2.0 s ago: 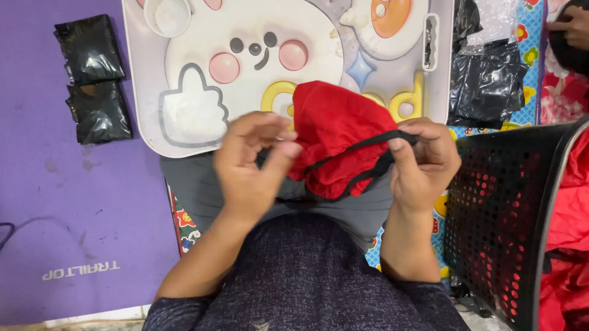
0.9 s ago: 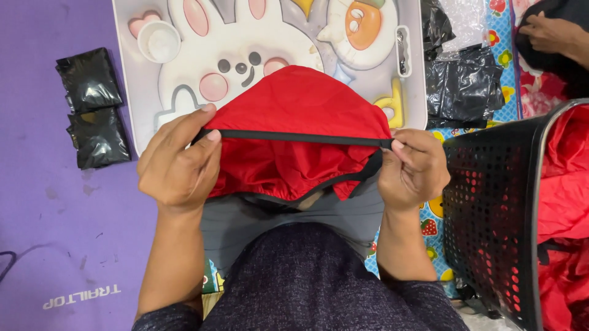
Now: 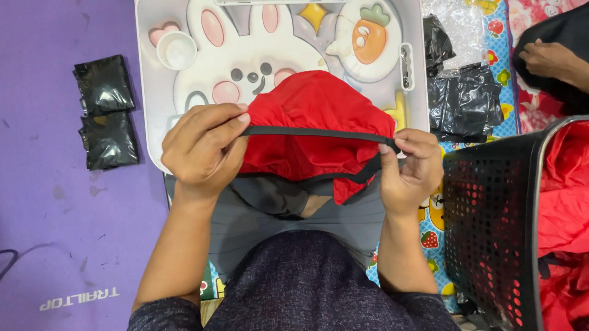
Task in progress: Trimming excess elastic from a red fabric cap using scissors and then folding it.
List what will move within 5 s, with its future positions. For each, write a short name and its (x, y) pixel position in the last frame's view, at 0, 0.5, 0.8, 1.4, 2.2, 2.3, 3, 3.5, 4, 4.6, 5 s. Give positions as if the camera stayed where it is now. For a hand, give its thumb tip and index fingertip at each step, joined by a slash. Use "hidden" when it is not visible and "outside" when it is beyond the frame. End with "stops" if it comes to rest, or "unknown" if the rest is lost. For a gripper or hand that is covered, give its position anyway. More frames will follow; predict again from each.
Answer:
red fabric cap with black elastic: (318, 129) (306, 128) (297, 133) (307, 132) (312, 129) (314, 129) (311, 129) (319, 123) (313, 122) (291, 108) (292, 106)
left hand: (234, 104)/(250, 118) (241, 119)/(245, 133) (233, 121)/(240, 139) (204, 123)/(212, 135) (249, 122)/(248, 136) (238, 122)/(239, 137) (218, 110)/(210, 126) (272, 109)/(260, 131) (239, 115)/(243, 131) (191, 105)/(164, 112) (228, 104)/(214, 113)
right hand: (384, 139)/(398, 141) (342, 127)/(344, 143) (359, 126)/(354, 142) (418, 133)/(406, 146) (372, 125)/(364, 136) (387, 126)/(378, 137) (421, 125)/(415, 136) (327, 145)/(360, 123) (396, 112)/(390, 119) (434, 108)/(443, 116) (397, 104)/(422, 98)

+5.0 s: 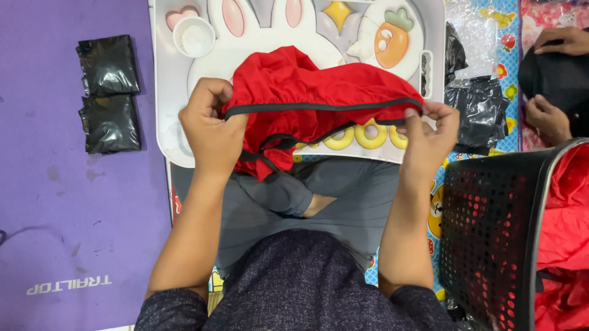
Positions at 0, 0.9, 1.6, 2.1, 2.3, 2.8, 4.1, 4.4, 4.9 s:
red fabric cap with black elastic: (308, 103) (303, 108) (312, 135) (304, 133) (305, 127) (316, 122) (341, 140) stops
left hand: (247, 95)/(234, 102) (272, 107)/(271, 104) (234, 119)/(238, 128) (239, 123)/(250, 129) (269, 126)/(281, 127) (284, 140)/(286, 125) (300, 133)/(324, 106) (307, 144)/(326, 140) (310, 158)/(330, 148)
right hand: (409, 109)/(434, 105) (364, 121)/(360, 121) (465, 118)/(451, 129) (449, 128)/(441, 132) (388, 129)/(388, 122) (356, 131)/(357, 127) (382, 130)/(380, 135) (374, 129)/(374, 131) (370, 119)/(368, 121)

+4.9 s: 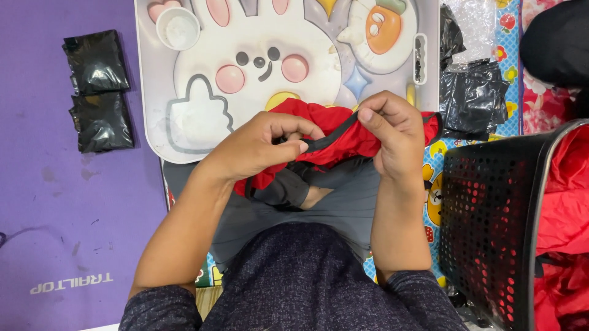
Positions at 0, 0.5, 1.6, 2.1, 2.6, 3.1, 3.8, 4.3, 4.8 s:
red fabric cap with black elastic: (331, 136) (342, 139) (359, 123) (359, 122) (347, 136) stops
left hand: (301, 153)/(322, 142) (315, 146)/(327, 118) (320, 146)/(329, 120) (319, 145)/(332, 119) (318, 141)/(330, 117) (292, 111)/(298, 92) (297, 112)/(295, 87) (296, 111)/(295, 98) (301, 110)/(302, 95)
right hand: (363, 111)/(361, 113) (341, 97)/(335, 99) (329, 129)/(333, 127) (329, 137)/(333, 130) (364, 111)/(350, 116) (443, 188)/(455, 187) (396, 218)/(399, 224) (390, 213)/(390, 215) (409, 217)/(421, 205)

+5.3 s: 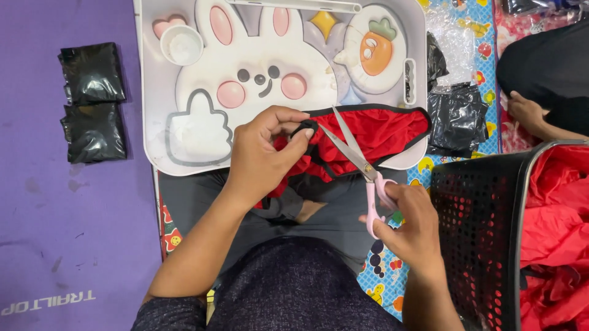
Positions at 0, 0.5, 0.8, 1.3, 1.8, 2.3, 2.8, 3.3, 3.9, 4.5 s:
pink-handled scissors: (369, 173) (370, 169) (369, 172) (371, 172) (382, 175) (367, 174) (364, 173) (393, 164) (375, 174) (370, 173)
left hand: (306, 134)/(309, 119) (303, 140)/(310, 125) (301, 142)/(309, 124) (304, 145)/(311, 127) (301, 143)/(310, 127) (303, 147)/(312, 130) (304, 148)/(312, 130) (300, 144)/(311, 124) (300, 145)/(309, 119) (294, 151)/(309, 126)
right hand: (362, 215)/(381, 193) (382, 206)/(386, 187) (385, 208)/(387, 189) (393, 206)/(390, 193) (382, 229)/(395, 195) (376, 215)/(383, 194) (383, 210)/(382, 193) (387, 210)/(397, 189) (380, 214)/(393, 188) (388, 218)/(395, 191)

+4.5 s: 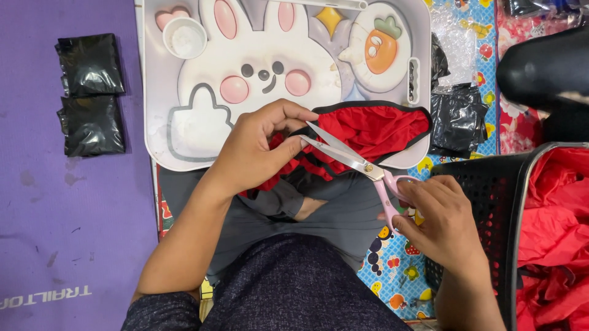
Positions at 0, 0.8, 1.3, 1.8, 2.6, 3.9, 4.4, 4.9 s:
red fabric cap with black elastic: (350, 136) (348, 138) (352, 134) (352, 128) (351, 128) (349, 128) (352, 129) (328, 137)
pink-handled scissors: (372, 170) (400, 163) (370, 179) (354, 183) (353, 179) (354, 174) (429, 141) (374, 82)
left hand: (299, 145)/(314, 121) (299, 144)/(313, 119) (301, 146)/(308, 107) (309, 145)/(303, 111) (310, 140)/(300, 110) (306, 145)/(294, 103) (304, 136)/(309, 114) (305, 130)/(317, 107)
right hand: (389, 215)/(396, 188) (390, 211)/(402, 192) (367, 222)/(384, 200) (348, 222)/(361, 203) (347, 214)/(360, 199) (347, 206)/(361, 199) (379, 181)/(397, 168) (321, 133)/(343, 120)

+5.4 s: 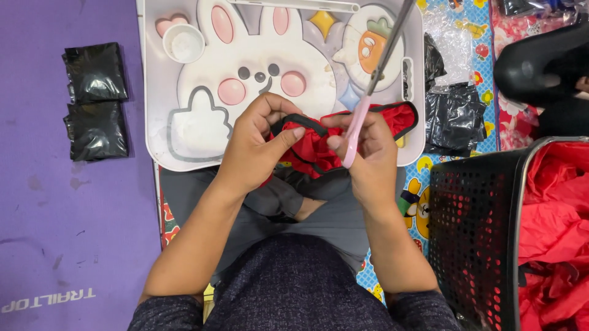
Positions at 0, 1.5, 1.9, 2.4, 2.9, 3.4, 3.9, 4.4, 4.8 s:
red fabric cap with black elastic: (324, 140) (338, 145) stops
pink-handled scissors: (372, 86) (363, 174) (377, 169) (360, 176) (359, 175) (371, 174) (383, 163) (374, 169) (379, 151)
left hand: (301, 131)/(299, 112) (301, 144)/(297, 122) (297, 141)/(294, 121) (300, 147)/(301, 120) (298, 147)/(299, 120) (292, 148)/(296, 117) (297, 147)/(301, 127) (295, 141)/(301, 129) (303, 143)/(303, 128)
right hand: (325, 139)/(342, 122) (376, 207)/(377, 196) (379, 208)/(386, 194) (377, 209)/(377, 197) (377, 210)/(375, 199) (378, 215)/(384, 198) (380, 207)/(389, 185) (371, 211)/(382, 189) (360, 197)/(374, 175)

